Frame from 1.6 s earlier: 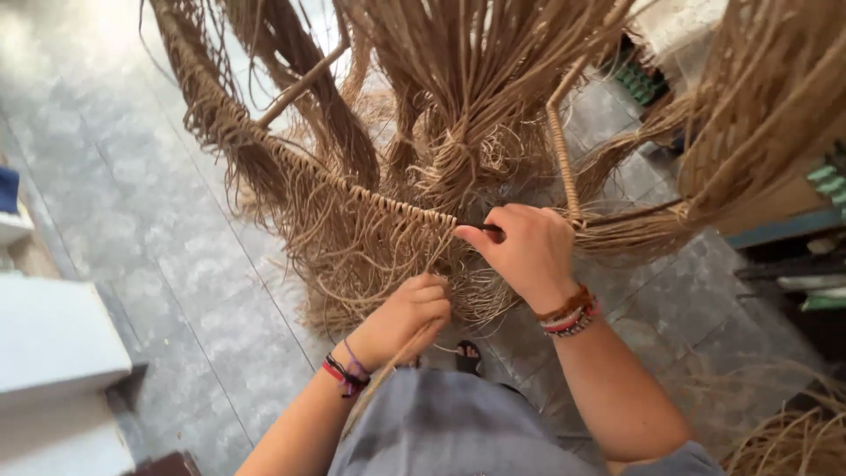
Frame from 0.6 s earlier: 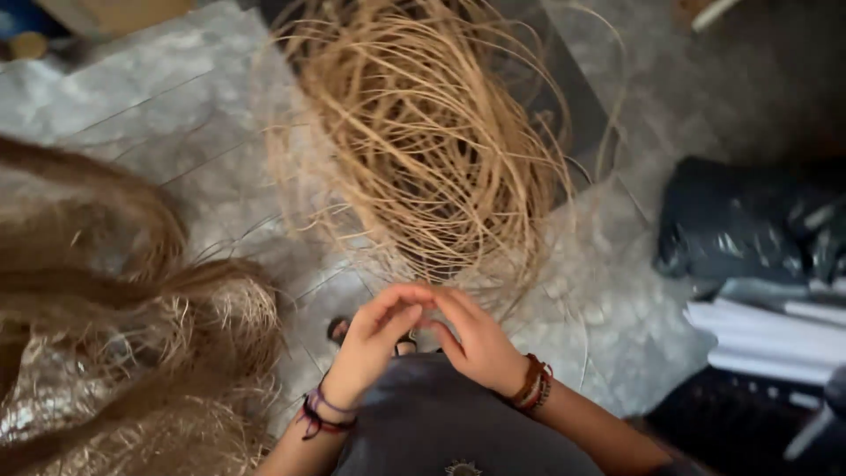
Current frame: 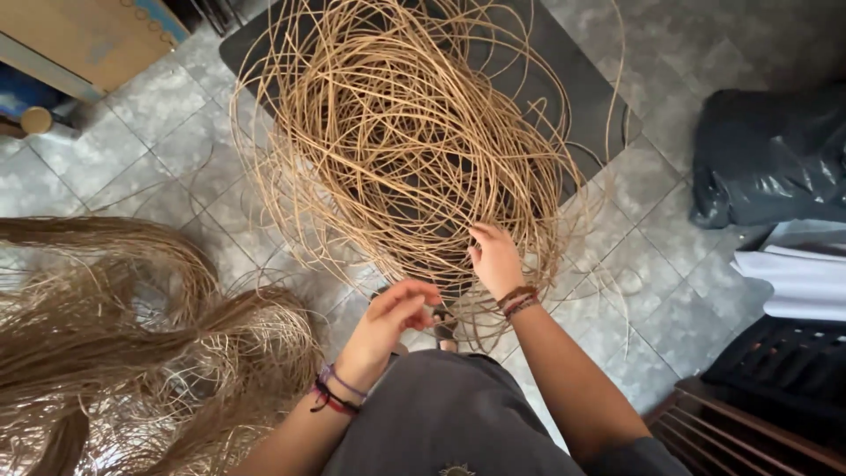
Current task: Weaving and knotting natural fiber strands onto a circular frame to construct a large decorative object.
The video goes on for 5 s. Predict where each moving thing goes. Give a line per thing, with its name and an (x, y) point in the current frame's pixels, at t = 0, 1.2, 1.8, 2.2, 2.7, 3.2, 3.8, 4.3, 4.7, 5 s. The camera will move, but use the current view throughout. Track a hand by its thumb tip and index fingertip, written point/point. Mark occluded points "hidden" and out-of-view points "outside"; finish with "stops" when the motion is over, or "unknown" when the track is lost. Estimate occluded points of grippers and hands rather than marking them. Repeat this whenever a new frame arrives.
tan fiber strand: (472, 227) (598, 290) (582, 294) (566, 313) (583, 306) (630, 301) (626, 340) (610, 333) (574, 361) (551, 396)
left hand: (421, 298)/(438, 291) (600, 276)/(637, 275) (579, 273)/(611, 261) (561, 293)/(576, 269) (606, 326)/(603, 360) (537, 220)/(570, 237) (627, 311)/(630, 338) (571, 290)/(584, 317) (519, 319)/(545, 338) (474, 373)/(509, 370)
right hand: (468, 244)/(468, 228) (590, 310)/(595, 311) (584, 307)/(571, 310) (585, 315)/(566, 316) (622, 277)/(589, 291) (689, 332)/(658, 342) (651, 353)/(618, 346) (653, 352)/(621, 345) (616, 364)/(586, 370) (593, 393)/(563, 397)

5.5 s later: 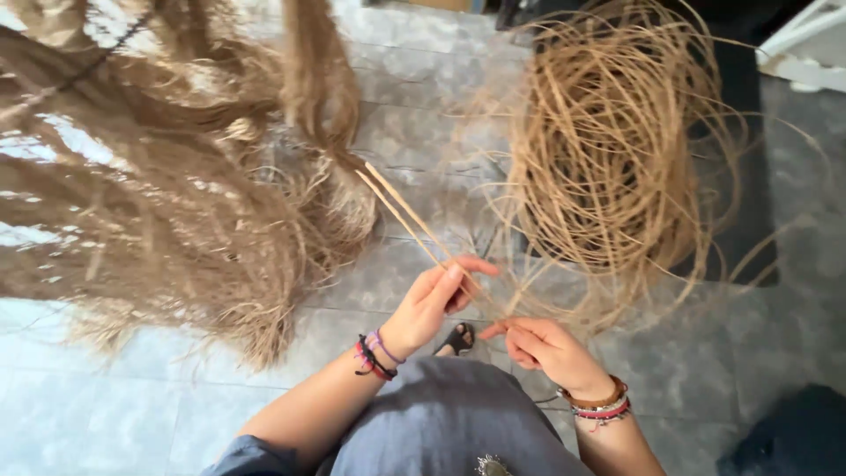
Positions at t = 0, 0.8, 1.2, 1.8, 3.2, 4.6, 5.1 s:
tan fiber strand: (489, 307) (309, 307) (273, 304) (250, 215) (185, 154) (175, 58) (170, 65)
left hand: (459, 268)/(496, 273) (253, 331)/(266, 327) (250, 346)/(184, 272) (256, 227)/(215, 176) (122, 207)/(132, 199) (172, 58)/(181, 55) (74, 46)/(78, 45)
right hand: (509, 330)/(521, 358) (371, 312)/(362, 316) (292, 298)/(296, 305) (248, 217)/(272, 211) (250, 104)/(269, 108) (220, 97)/(208, 87) (184, 61)/(186, 68)

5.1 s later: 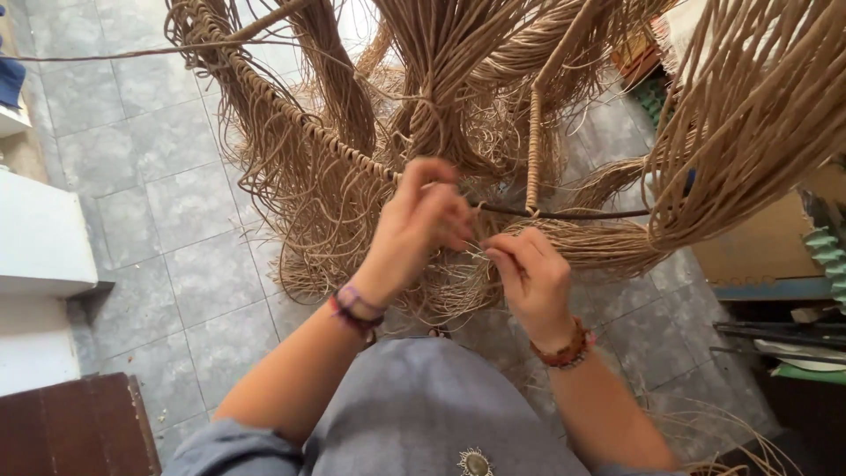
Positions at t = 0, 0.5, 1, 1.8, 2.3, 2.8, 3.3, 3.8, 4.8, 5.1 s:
tan fiber strand: (478, 246) (481, 232) (471, 224) (468, 231) (459, 235) (434, 243) (452, 215) (343, 106) (417, 226) (403, 215)
left hand: (445, 186)/(449, 174) (364, 231)/(359, 226) (321, 195)/(321, 190) (383, 210)/(403, 201) (410, 234)/(418, 225) (337, 303)/(311, 306) (434, 274)/(453, 213) (370, 123)/(385, 182) (377, 249)/(398, 295) (369, 202)/(372, 251)
right hand: (490, 246)/(484, 243) (500, 241)/(490, 256) (488, 252)/(478, 258) (482, 249)/(467, 257) (464, 252)/(450, 257) (449, 247)/(434, 252) (456, 229)/(439, 252) (453, 237)/(443, 230) (427, 279)/(430, 285) (453, 211)/(463, 204)

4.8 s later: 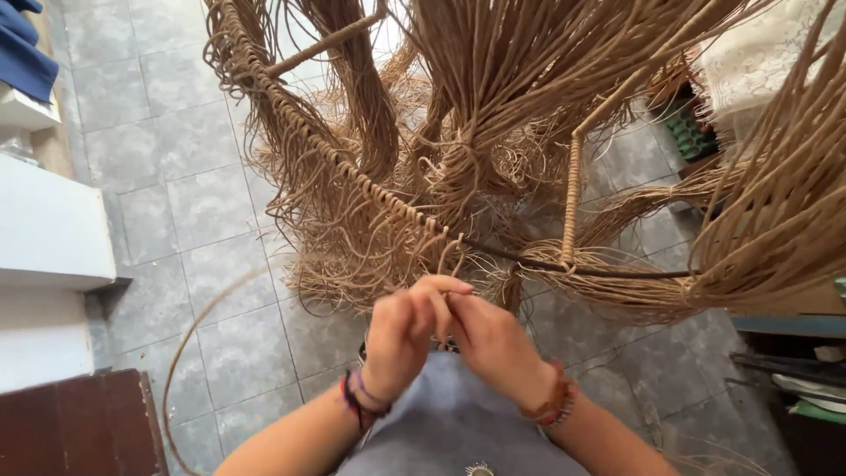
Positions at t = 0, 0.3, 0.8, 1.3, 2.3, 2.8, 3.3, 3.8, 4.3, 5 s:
tan fiber strand: (442, 267) (428, 254) (418, 288) hidden hidden hidden hidden hidden hidden hidden
left hand: (403, 298)/(421, 343) (394, 239)/(394, 289) (421, 314)/(421, 336) (395, 312)/(434, 299) outside outside outside outside outside outside
right hand: (447, 318)/(449, 323) (478, 252)/(488, 244) (473, 240)/(473, 236) (457, 265)/(466, 224) outside outside outside outside outside outside

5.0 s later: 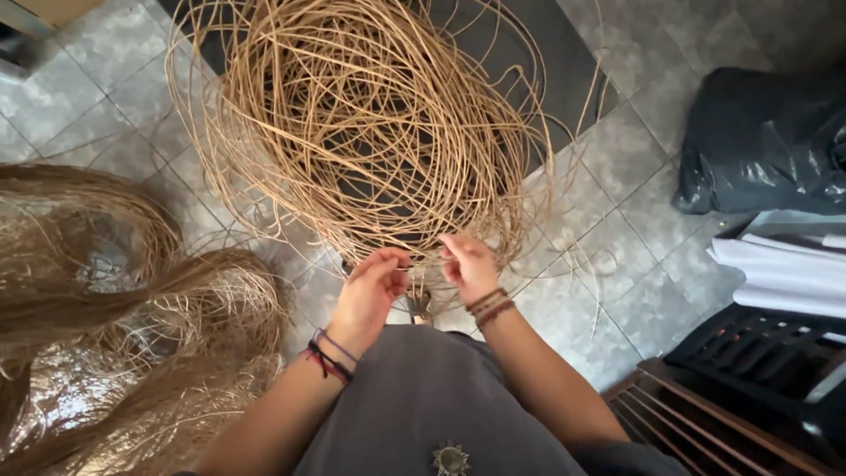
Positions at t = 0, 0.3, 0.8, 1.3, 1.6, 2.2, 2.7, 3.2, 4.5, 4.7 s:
tan fiber strand: (439, 241) (429, 212) (460, 225) (467, 205) (466, 203) (430, 259) (456, 215) (434, 258) (453, 271) (463, 281)
left hand: (395, 260)/(405, 253) (398, 273)/(408, 268) (451, 236)/(472, 224) (423, 129)/(452, 136) (429, 145)/(454, 186) (339, 179)/(369, 165) (474, 274)/(486, 266) (325, 141)/(369, 139) (393, 200)/(428, 208) (409, 225)/(443, 230)
right hand: (441, 236)/(443, 237) (427, 210)/(426, 216) (484, 211)/(482, 219) (494, 248)/(482, 263) (477, 253)/(479, 212) (480, 285)/(482, 288) (479, 215)/(459, 239) (497, 288)/(502, 298) (492, 302)/(497, 298) (485, 291)/(494, 300)

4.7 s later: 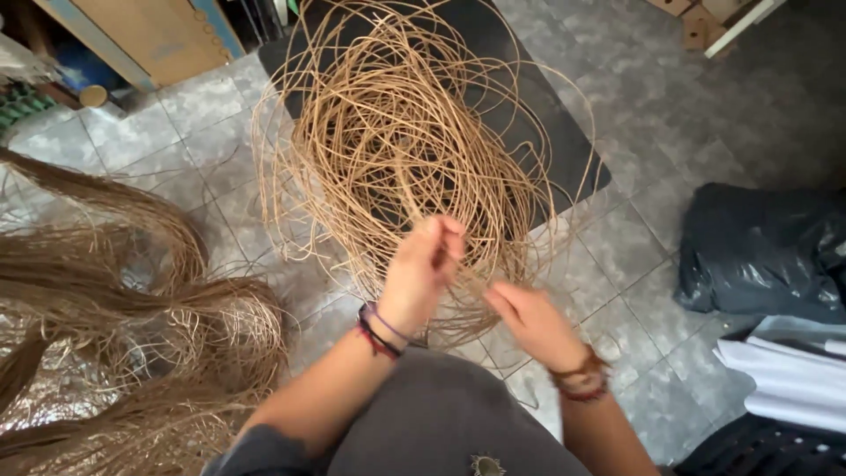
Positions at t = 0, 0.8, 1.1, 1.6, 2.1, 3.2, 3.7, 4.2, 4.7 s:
tan fiber strand: (471, 279) (405, 323) (330, 359) (234, 411) (117, 430) outside outside outside outside
left hand: (433, 218)/(460, 227) (386, 318)/(419, 310) (229, 362)/(250, 346) (150, 429)/(203, 426) outside outside outside outside outside
right hand: (488, 296)/(495, 310) (424, 331)/(417, 335) (390, 351)/(393, 357) (286, 384)/(289, 391) (172, 396)/(193, 390) outside outside outside outside

